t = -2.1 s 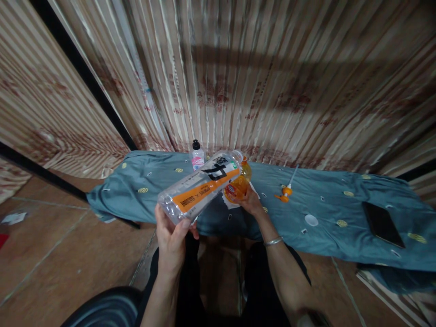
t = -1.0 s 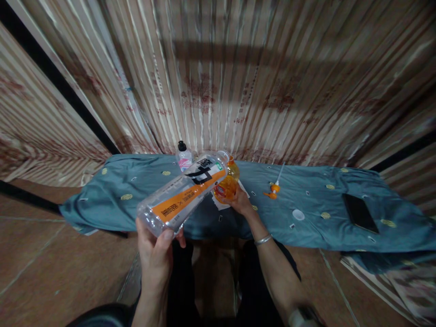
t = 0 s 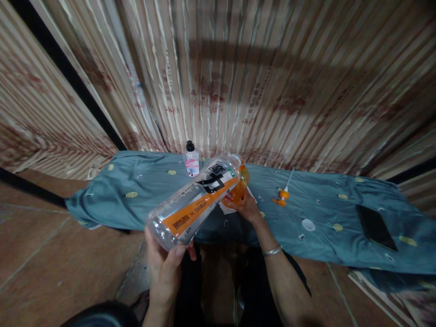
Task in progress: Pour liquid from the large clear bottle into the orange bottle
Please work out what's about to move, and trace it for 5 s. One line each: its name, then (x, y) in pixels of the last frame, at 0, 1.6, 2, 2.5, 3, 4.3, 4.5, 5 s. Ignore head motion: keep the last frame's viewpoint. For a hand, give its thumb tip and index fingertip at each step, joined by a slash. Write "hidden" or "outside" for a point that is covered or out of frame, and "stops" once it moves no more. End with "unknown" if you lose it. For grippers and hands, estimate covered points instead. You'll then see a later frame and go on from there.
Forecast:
left hand: (183, 236)/(169, 217) (177, 229)/(166, 214) (181, 226)/(168, 212) (167, 226)/(167, 216) (165, 230)/(167, 217) (176, 237)/(167, 219) (173, 238)/(165, 220) (181, 238)/(167, 222)

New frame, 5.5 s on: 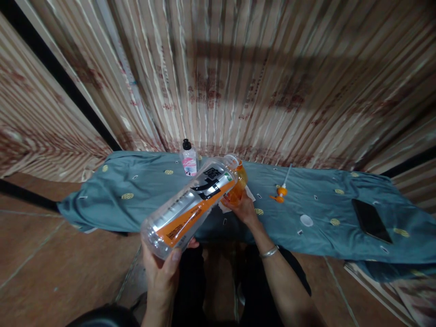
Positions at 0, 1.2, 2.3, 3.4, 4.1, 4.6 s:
left hand: (179, 239)/(166, 224) (178, 240)/(163, 222) (173, 238)/(166, 216) (170, 239)/(152, 205) (172, 239)/(140, 207) (181, 246)/(139, 207)

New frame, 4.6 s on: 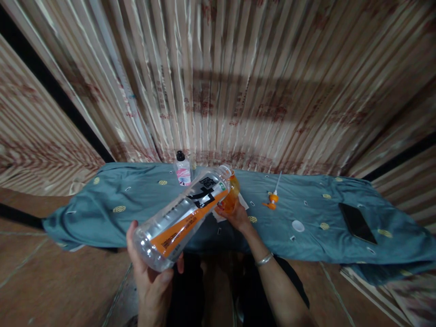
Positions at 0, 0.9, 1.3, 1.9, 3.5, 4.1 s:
left hand: (174, 258)/(133, 220) (185, 248)/(135, 220) (185, 247)/(147, 227) (183, 244)/(145, 225) (181, 243)/(143, 221) (178, 240)/(144, 221)

